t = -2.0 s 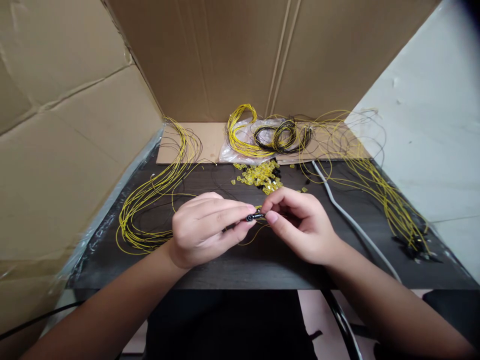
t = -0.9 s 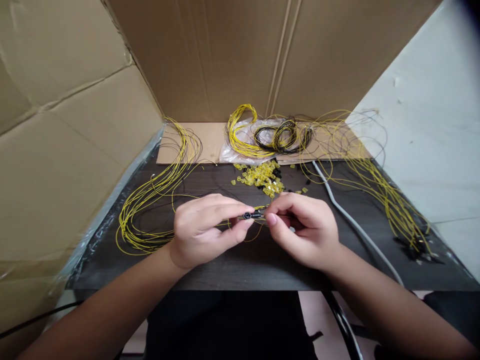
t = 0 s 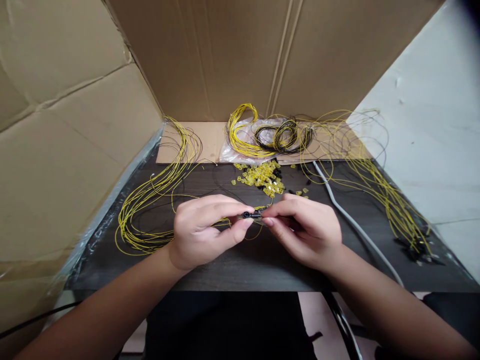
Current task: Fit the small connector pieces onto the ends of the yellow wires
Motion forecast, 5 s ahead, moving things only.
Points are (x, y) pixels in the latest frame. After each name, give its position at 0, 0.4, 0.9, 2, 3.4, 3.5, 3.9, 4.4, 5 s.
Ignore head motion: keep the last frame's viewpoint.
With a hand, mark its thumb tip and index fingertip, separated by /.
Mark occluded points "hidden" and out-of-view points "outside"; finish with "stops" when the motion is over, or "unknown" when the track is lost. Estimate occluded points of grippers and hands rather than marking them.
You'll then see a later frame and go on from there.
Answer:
small black connector piece: (251, 215) (250, 216) (251, 218) (249, 216) (247, 221) (247, 222) (254, 230) (255, 227) (255, 226)
thin yellow wire: (261, 222) (262, 221) (263, 222) (264, 221) (261, 210) stops
left hand: (250, 221)/(254, 214) (250, 220)/(254, 215) (252, 222)/(255, 218) (248, 222)/(252, 218) (247, 224)/(254, 219) (248, 225)/(256, 220) (254, 230)/(259, 226) (254, 226)/(261, 223) (254, 226)/(259, 223)
right hand: (266, 221)/(264, 221) (269, 225)/(268, 220) (271, 222)/(271, 223) (277, 216)/(270, 199) (270, 212)/(268, 211) (269, 214)/(267, 212) (267, 213)/(266, 211) (264, 219)/(262, 216) (263, 220)/(259, 209)

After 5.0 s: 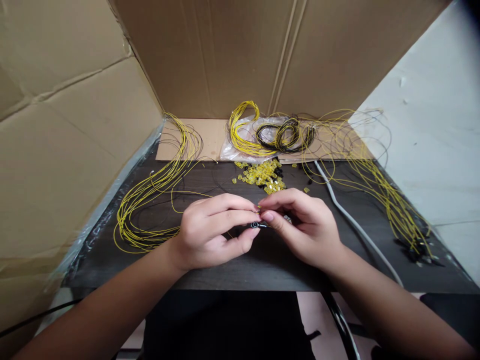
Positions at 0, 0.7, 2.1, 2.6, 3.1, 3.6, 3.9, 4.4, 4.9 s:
small black connector piece: (257, 225) (254, 225) (250, 215) hidden hidden hidden hidden hidden hidden
left hand: (256, 225)/(261, 222) (252, 225)/(257, 220) (249, 218)/(254, 211) (249, 217)/(245, 230) (246, 222)/(239, 234) (250, 223)/(240, 234) (246, 218)/(238, 233) (241, 198)/(240, 196) (256, 210)/(259, 203)
right hand: (264, 219)/(261, 208) (263, 215)/(262, 215) (269, 209)/(267, 210) (271, 210)/(270, 207) (260, 219)/(262, 222) (258, 220)/(258, 223) (257, 217)/(257, 221) (264, 200)/(262, 199) (260, 203)/(258, 188)

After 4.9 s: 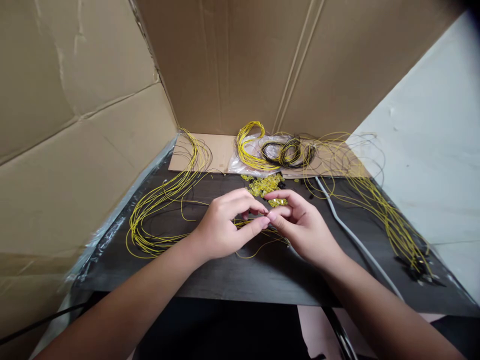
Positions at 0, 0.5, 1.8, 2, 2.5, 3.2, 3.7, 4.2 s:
left hand: (265, 220)/(267, 214) (262, 217)/(261, 220) (246, 181)/(252, 183) (255, 213)/(262, 211) (258, 222)/(260, 226) (263, 229)/(266, 223) (258, 216)/(262, 217) (254, 213)/(256, 215)
right hand: (268, 213)/(266, 200) (271, 216)/(269, 201) (269, 220)/(270, 220) (272, 220)/(272, 220) (272, 225)/(268, 217) (274, 227)/(268, 212) (274, 220)/(269, 208) (269, 224)/(267, 216)

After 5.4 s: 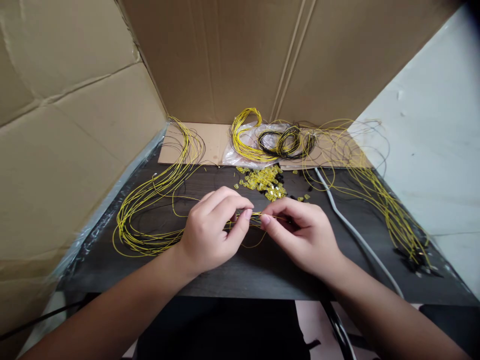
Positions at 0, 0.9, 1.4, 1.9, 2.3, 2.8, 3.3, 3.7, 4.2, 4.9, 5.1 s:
left hand: (246, 215)/(252, 210) (252, 218)/(261, 208) (258, 211)/(260, 210) (254, 209)/(255, 212) (248, 212)/(257, 203) (251, 218)/(254, 213) (247, 215)/(248, 213) (244, 219)/(249, 219) (245, 221)/(251, 217) (248, 222)/(250, 219) (249, 222)/(254, 215)
right hand: (262, 221)/(264, 224) (265, 218)/(263, 220) (267, 222)/(258, 214) (263, 219)/(257, 213) (262, 217)/(261, 219) (260, 224)/(260, 224) (260, 220)/(257, 220) (259, 225)/(253, 222) stops

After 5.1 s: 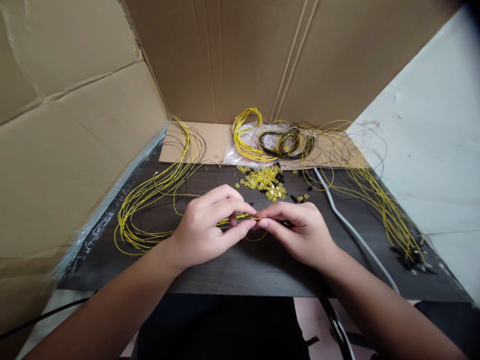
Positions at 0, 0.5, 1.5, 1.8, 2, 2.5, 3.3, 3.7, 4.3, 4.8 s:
right hand: (260, 225)/(257, 222) (258, 229)/(261, 229) (258, 230)/(260, 231) (259, 230)/(260, 231) (259, 228)/(260, 230) (262, 223)/(260, 223) (262, 223)/(262, 226) (264, 222)/(260, 222) (266, 224)/(260, 221) (269, 226)/(267, 228)

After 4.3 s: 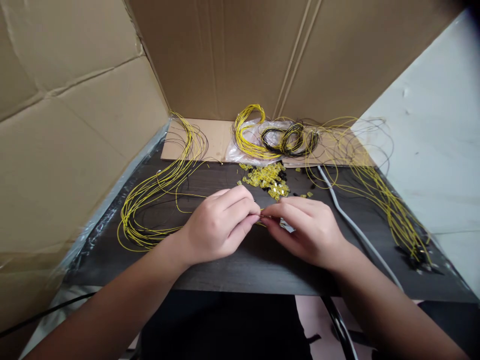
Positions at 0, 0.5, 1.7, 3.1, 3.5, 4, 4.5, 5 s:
left hand: (253, 217)/(257, 219) (258, 226)/(264, 219) (258, 223)/(262, 218) (255, 224)/(261, 223) (256, 223)/(262, 227) (253, 221)/(260, 228) (253, 221)/(258, 209) (253, 200)/(250, 197)
right hand: (269, 222)/(263, 218) (273, 224)/(270, 225) (273, 221)/(267, 218) (273, 221)/(267, 223) (276, 221)/(265, 226) (274, 221)/(265, 226) (270, 219)/(267, 217) (274, 194)/(275, 198)

